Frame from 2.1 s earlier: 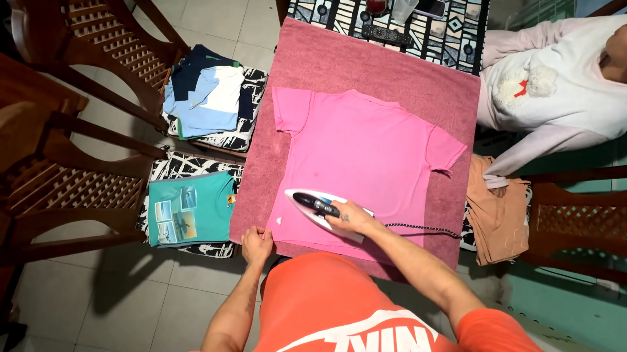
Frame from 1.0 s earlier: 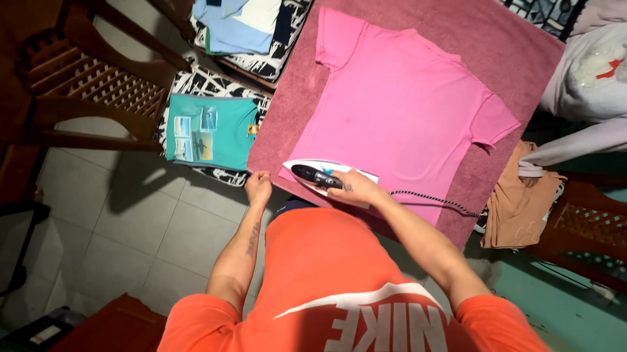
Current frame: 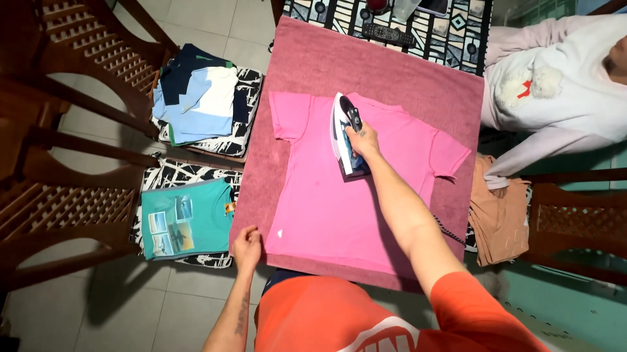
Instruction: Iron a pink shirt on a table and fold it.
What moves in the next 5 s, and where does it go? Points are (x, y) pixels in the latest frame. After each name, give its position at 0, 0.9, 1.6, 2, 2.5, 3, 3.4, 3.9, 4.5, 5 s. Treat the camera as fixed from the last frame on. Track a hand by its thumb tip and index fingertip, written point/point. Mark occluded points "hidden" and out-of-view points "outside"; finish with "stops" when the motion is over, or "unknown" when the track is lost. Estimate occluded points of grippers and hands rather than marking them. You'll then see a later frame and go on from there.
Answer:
white and blue steam iron: (350, 135) (318, 127) (301, 117) (287, 121) (289, 104) (304, 109) (311, 108) (343, 132) (348, 122) (348, 111)
left hand: (256, 230)/(255, 226) (288, 138)/(281, 136) (282, 140)/(280, 142) (265, 144)/(259, 144) (259, 154)/(246, 151) (254, 152)/(243, 150) (254, 159)/(243, 159) (254, 157)/(243, 160) (296, 109)/(294, 97) (307, 88)/(301, 87)
right hand: (347, 128)/(353, 132) (321, 127)/(328, 128) (297, 117)/(301, 119) (280, 120)/(285, 124) (286, 98)/(292, 101) (303, 106)/(306, 109) (312, 106)/(315, 108) (345, 132)/(351, 131) (347, 118)/(350, 126) (344, 110)/(346, 119)

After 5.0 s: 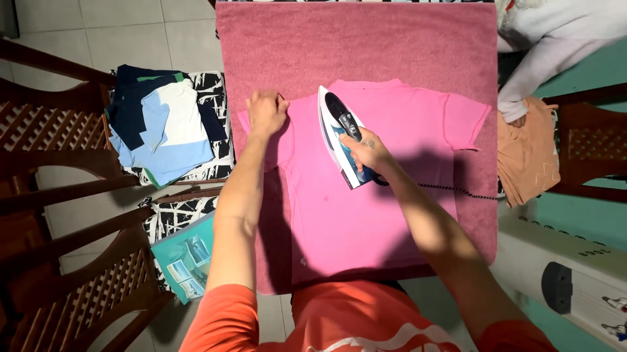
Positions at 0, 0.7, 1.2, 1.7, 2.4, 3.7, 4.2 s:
white and blue steam iron: (346, 136) (319, 118) (352, 130) (355, 132) (418, 138) (433, 155) (422, 207)
left hand: (287, 104)/(280, 105) (278, 98)/(275, 98) (278, 97)/(276, 98) (277, 97)/(276, 98) (366, 174)/(355, 149) (365, 171)/(356, 146) (363, 169)/(353, 143)
right hand: (341, 137)/(346, 144) (314, 117)/(324, 126) (347, 130)/(354, 138) (350, 133)/(358, 142) (418, 133)/(423, 135) (429, 149)/(430, 151) (422, 205)/(422, 209)

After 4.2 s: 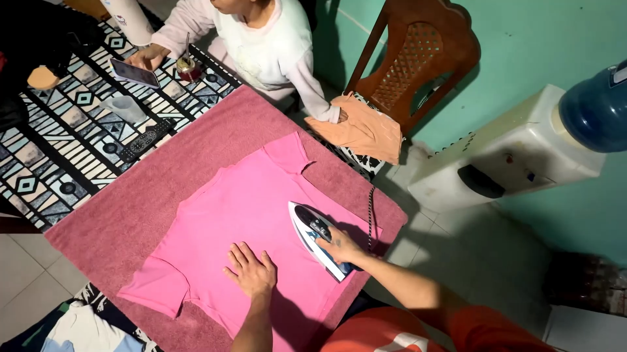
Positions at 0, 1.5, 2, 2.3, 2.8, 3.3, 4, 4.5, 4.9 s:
white and blue steam iron: (320, 240) (288, 170) (297, 179) (295, 176) (298, 173) (299, 167) (312, 172) (319, 171) (308, 172)
left hand: (263, 252)/(240, 242) (307, 202)/(292, 210) (289, 219)/(285, 219) (283, 259)/(263, 255) (287, 267)/(259, 263) (287, 264)/(259, 262) (287, 269)/(259, 266) stops
right hand: (316, 240)/(324, 239) (286, 168)/(291, 166) (298, 180)/(303, 180) (293, 177)/(299, 176) (296, 173)/(303, 175) (295, 164)/(302, 168) (310, 169)/(318, 173) (317, 168)/(322, 172) (306, 171)/(312, 173)

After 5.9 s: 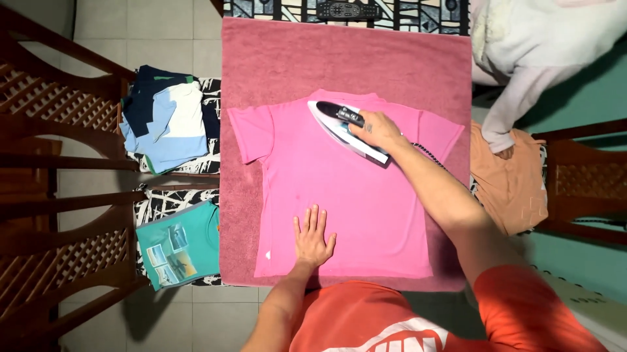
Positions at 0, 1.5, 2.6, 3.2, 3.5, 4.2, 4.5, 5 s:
white and blue steam iron: (349, 130) (352, 120) (345, 164) (325, 237) (360, 237) (402, 226) (402, 220) (407, 203)
left hand: (334, 234)/(322, 209) (335, 235)/(323, 210) (326, 246)/(313, 224) (283, 238)/(271, 231) (299, 216)/(284, 203) (390, 154)/(391, 146) (425, 154)/(422, 142) (428, 129)/(426, 128)
right hand: (351, 129)/(358, 123) (354, 117)/(365, 113) (341, 164)/(352, 169) (329, 248)/(331, 244) (357, 245)/(363, 248) (399, 233)/(401, 238) (398, 224)/(398, 225) (404, 205)/(401, 210)

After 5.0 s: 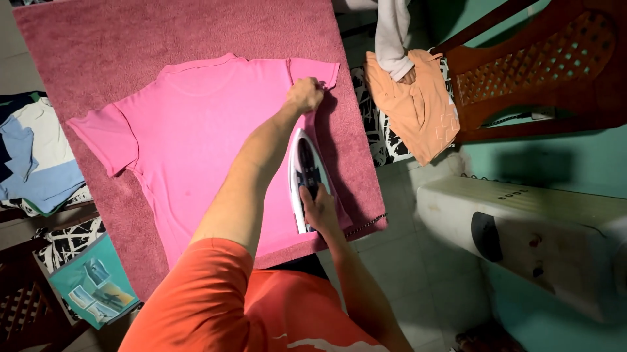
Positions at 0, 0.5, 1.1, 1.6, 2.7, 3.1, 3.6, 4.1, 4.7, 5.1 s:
white and blue steam iron: (309, 182) (314, 197) (295, 194) (248, 248) (192, 231) (178, 219) (200, 269) (209, 240) (231, 100) (251, 96)
left hand: (318, 91)/(318, 90) (320, 103)/(325, 93) (249, 260)/(238, 238) (181, 286)/(158, 282) (180, 280)/(180, 282) (178, 283)/(179, 284) (174, 290)/(172, 286) (145, 278)/(142, 274) (207, 202)/(185, 182) (207, 199)/(184, 180)
right hand: (302, 187)/(308, 189) (307, 207)/(315, 209) (295, 204)/(301, 203) (262, 252)/(264, 243) (204, 232)/(204, 229) (186, 224)/(194, 221) (216, 278)/(216, 270) (210, 251)/(222, 238) (223, 92)/(237, 92) (247, 83)/(255, 95)

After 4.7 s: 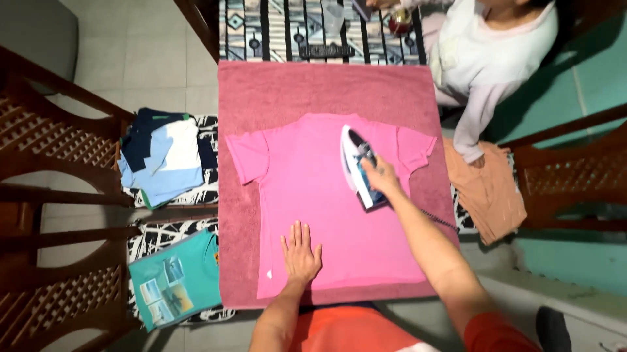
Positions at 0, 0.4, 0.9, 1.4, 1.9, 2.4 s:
white and blue steam iron: (362, 167) (380, 168) (381, 210) (448, 208) (459, 210) (449, 228)
left hand: (319, 245)/(304, 224) (318, 243)/(303, 222) (318, 247)/(302, 225) (318, 259)/(307, 237) (327, 279)/(326, 271) (325, 273)/(323, 268)
right hand: (361, 161)/(366, 162) (380, 158)/(381, 167) (379, 208)/(384, 212) (437, 230)/(444, 225) (447, 235)/(449, 235) (443, 253)/(455, 251)

